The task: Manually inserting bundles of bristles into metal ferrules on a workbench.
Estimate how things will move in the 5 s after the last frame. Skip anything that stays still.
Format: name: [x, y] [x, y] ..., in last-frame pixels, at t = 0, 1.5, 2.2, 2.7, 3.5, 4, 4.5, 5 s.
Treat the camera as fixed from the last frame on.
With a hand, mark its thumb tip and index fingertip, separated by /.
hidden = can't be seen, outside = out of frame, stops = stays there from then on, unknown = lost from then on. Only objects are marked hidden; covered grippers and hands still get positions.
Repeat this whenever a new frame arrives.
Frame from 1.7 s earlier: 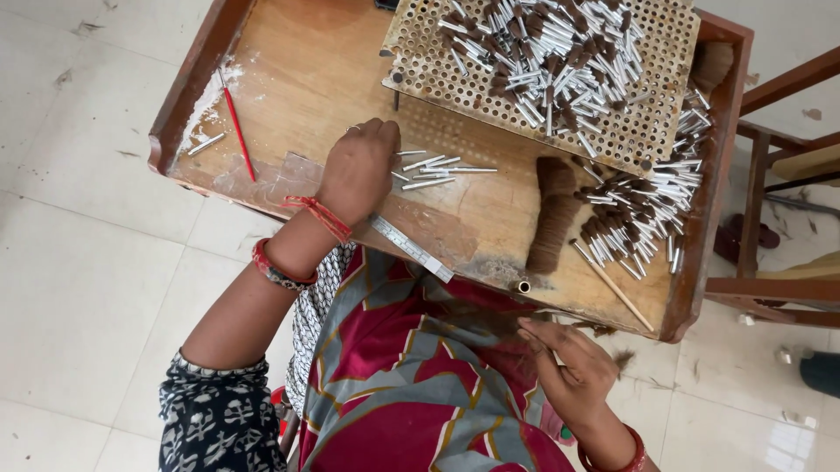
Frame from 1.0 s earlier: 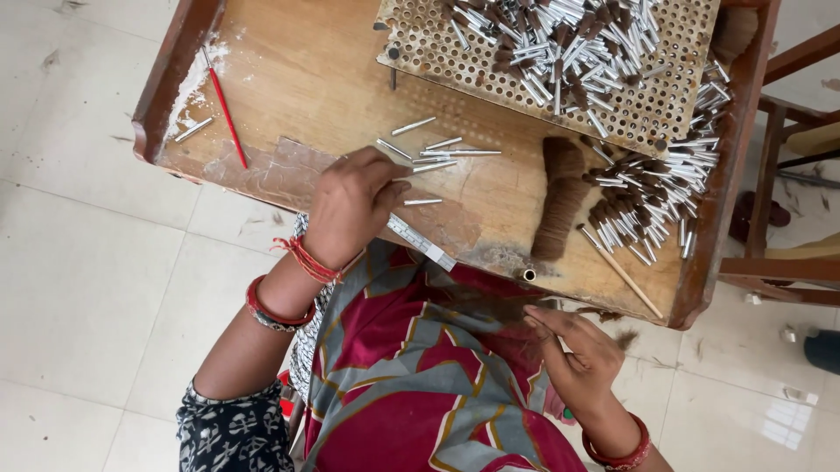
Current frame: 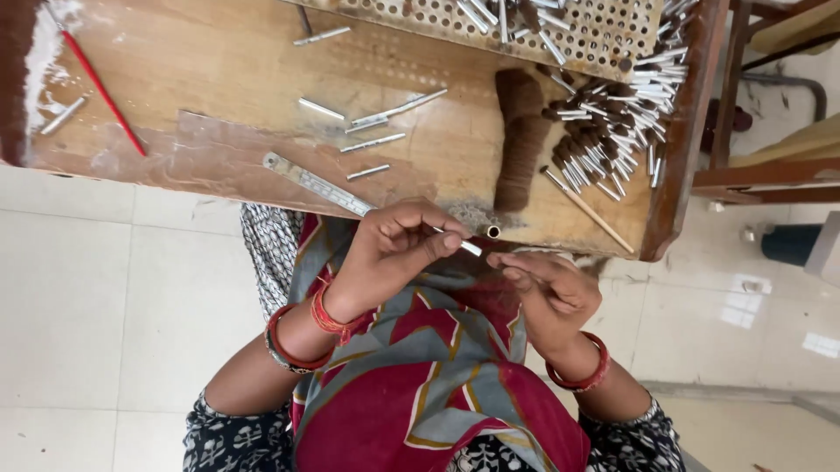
silver metal ferrule: [465, 244] [475, 258] [476, 261] [477, 257] [480, 259] [485, 269] [497, 280] [464, 218]
silver metal ferrule: hidden hidden hidden hidden hidden hidden [440, 173] [493, 171]
tuft of brown bristles: [492, 260] [493, 266] [493, 270] [502, 269] [502, 265] [506, 274] [490, 249] [475, 224]
left hand: [452, 243]/[458, 233] [461, 253]/[460, 246] [463, 254]/[464, 247] [465, 260]/[462, 242] [460, 261]/[460, 250] [465, 268]/[462, 258] [476, 277]/[477, 249] [456, 224]/[460, 212]
right hand: [510, 268]/[509, 256] [498, 272]/[497, 253] [500, 279]/[496, 256] [510, 284]/[508, 258] [487, 294]/[503, 259] [486, 282]/[503, 256] [491, 296]/[510, 294] [580, 213]/[587, 193]

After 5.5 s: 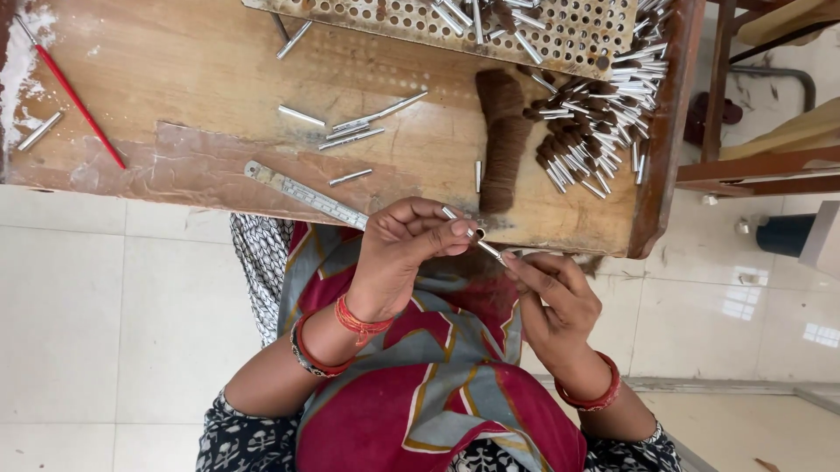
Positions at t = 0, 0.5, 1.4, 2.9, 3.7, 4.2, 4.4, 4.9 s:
silver metal ferrule: [459, 223] [467, 229] [480, 253] [418, 255] [401, 249] hidden hidden hidden
wooden stick with metal tip: [517, 271] [513, 269] [570, 217] stops
tuft of brown bristles: [441, 206] [452, 214] hidden [406, 249] [391, 242] hidden hidden hidden
left hand: [453, 227]/[452, 214] [461, 234]/[458, 221] [475, 268]/[474, 252] [363, 255]/[365, 231] [359, 247]/[356, 225] [490, 204]/[496, 192] [488, 194]/[497, 188] [494, 204]/[497, 182]
right hand: [522, 274]/[512, 255] [517, 271]/[510, 250] [486, 259]/[488, 247] [426, 263]/[419, 246] [412, 260]/[401, 242] [564, 205]/[567, 186] [527, 249]/[504, 226] [524, 241]/[507, 222]

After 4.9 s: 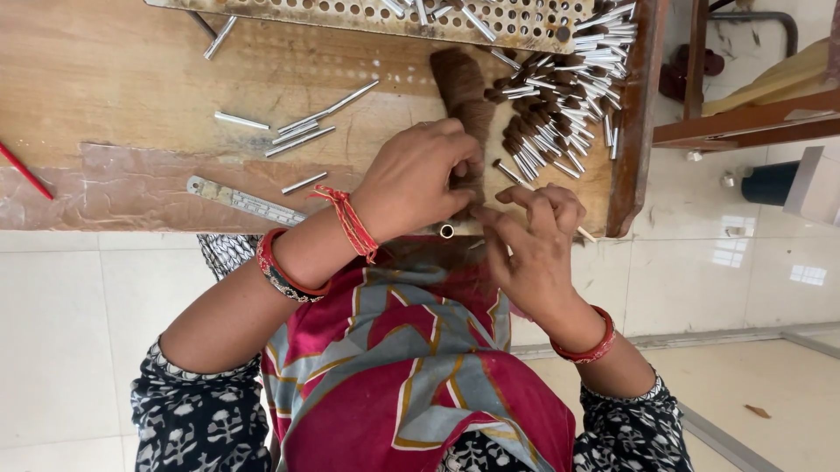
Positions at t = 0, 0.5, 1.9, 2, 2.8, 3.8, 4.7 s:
tuft of brown bristles: hidden [473, 202] [461, 266] [461, 269] [425, 256] [457, 236] [458, 230]
left hand: [464, 195]/[464, 172] [460, 198]/[464, 178] [451, 278]/[453, 257] [450, 274]/[454, 269] [430, 257]/[423, 249] [443, 247]/[442, 203] [445, 251]/[434, 217]
right hand: [499, 231]/[479, 212] [483, 224]/[475, 213] [475, 269]/[473, 260] [473, 275]/[468, 264] [491, 261]/[488, 253] [463, 263]/[471, 226] [460, 235]/[454, 214]

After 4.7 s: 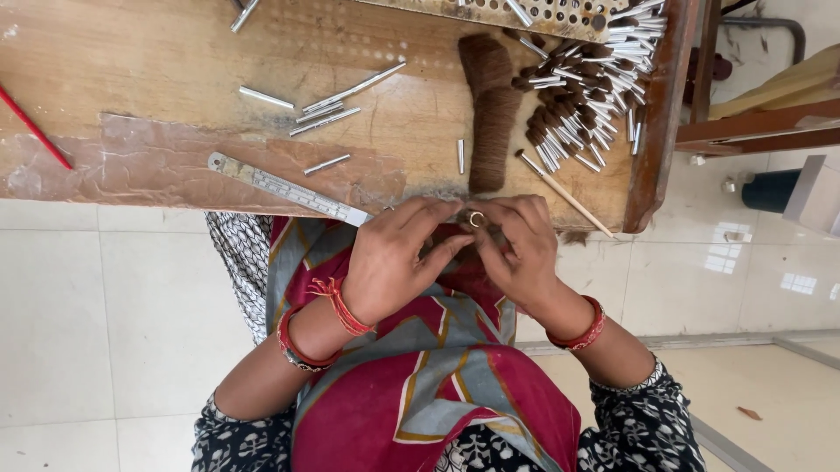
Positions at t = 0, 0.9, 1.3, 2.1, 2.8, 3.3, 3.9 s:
tuft of brown bristles: [476, 219] [470, 216] [470, 215] [482, 247] [477, 255] [466, 264] [488, 257]
left hand: [464, 240]/[455, 205] [466, 232]/[458, 209] [459, 229]/[457, 210] [467, 262]/[472, 249] [455, 256]/[457, 258] [463, 272]/[465, 272] [433, 161]/[436, 149]
right hand: [476, 226]/[472, 203] [478, 232]/[472, 206] [471, 241]/[477, 196] [497, 250]/[494, 242] [512, 258]/[507, 246] [478, 282]/[474, 260] [503, 262]/[497, 248]

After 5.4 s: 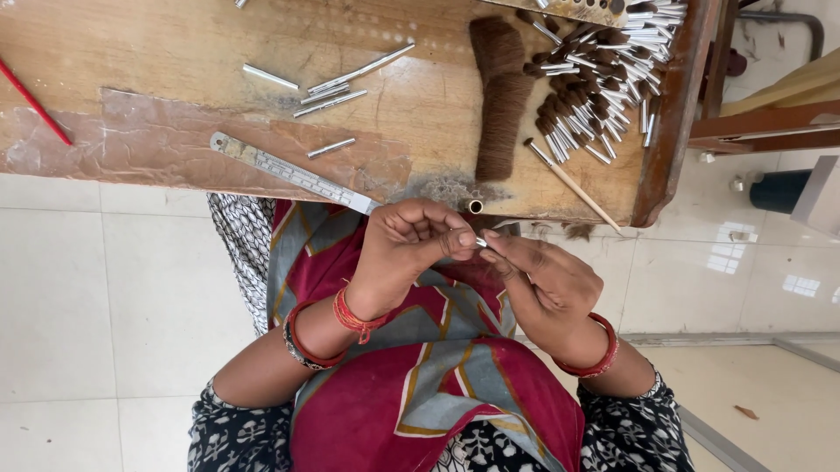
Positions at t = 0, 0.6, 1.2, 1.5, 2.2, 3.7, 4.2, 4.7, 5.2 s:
silver metal ferrule: [472, 239] [473, 246] [479, 251] [476, 242] [477, 232] [455, 184] [484, 229] stops
wooden stick with metal tip: [574, 185] [574, 185] [574, 185] [574, 185] [574, 185] [550, 213] [571, 187] stops
tuft of brown bristles: [490, 246] [495, 258] [498, 259] [495, 248] hidden [454, 171] hidden hidden hidden
left hand: [462, 235]/[463, 227] [465, 246]/[463, 235] [469, 250]/[468, 242] [462, 245]/[460, 231] [470, 242]/[470, 226] [451, 199]/[449, 178] [483, 242]/[480, 226] [482, 249]/[482, 233] [476, 247]/[474, 225]
right hand: [494, 255]/[492, 235] [486, 273]/[511, 215] [506, 268]/[502, 246] [489, 273]/[511, 241] [482, 252]/[490, 236] [544, 215]/[544, 200] [493, 236]/[496, 213] [493, 234]/[495, 226] [489, 236]/[492, 222]

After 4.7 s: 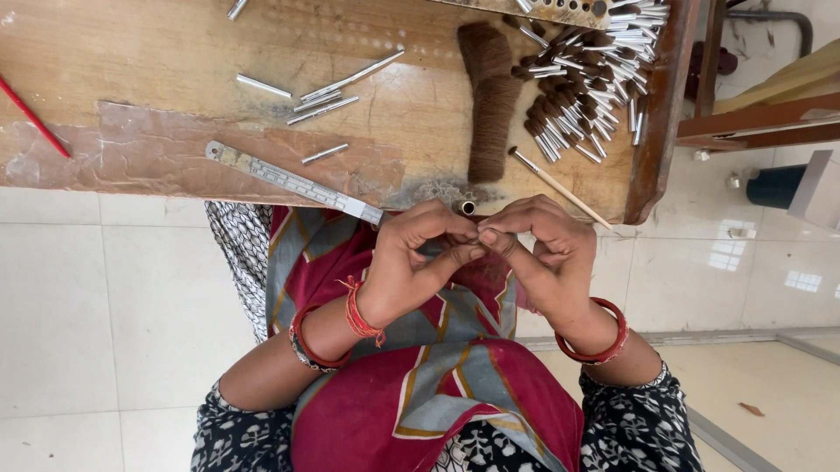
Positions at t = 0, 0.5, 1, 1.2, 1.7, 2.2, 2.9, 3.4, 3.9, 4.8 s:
silver metal ferrule: [478, 236] [473, 236] [452, 241] [415, 237] [388, 229] [390, 229] [447, 252] [475, 253] hidden hidden
tuft of brown bristles: hidden hidden [442, 238] [404, 232] [375, 222] [378, 223] hidden hidden hidden hidden
left hand: [476, 251]/[475, 236] [470, 250]/[467, 229] [428, 291]/[439, 278] [390, 257]/[379, 249] [338, 233]/[338, 206] [351, 237]/[338, 209] [446, 271]/[444, 255] [476, 271]/[472, 245] [482, 168]/[491, 159] [488, 179]/[489, 164]
right hand: [486, 237]/[488, 229] [482, 238]/[484, 224] [455, 253]/[453, 240] [428, 247]/[416, 229] [401, 239]/[390, 223] [403, 242]/[394, 225] [462, 256]/[455, 243] [493, 245]/[491, 241] [529, 218]/[503, 195] [506, 206]/[505, 196]

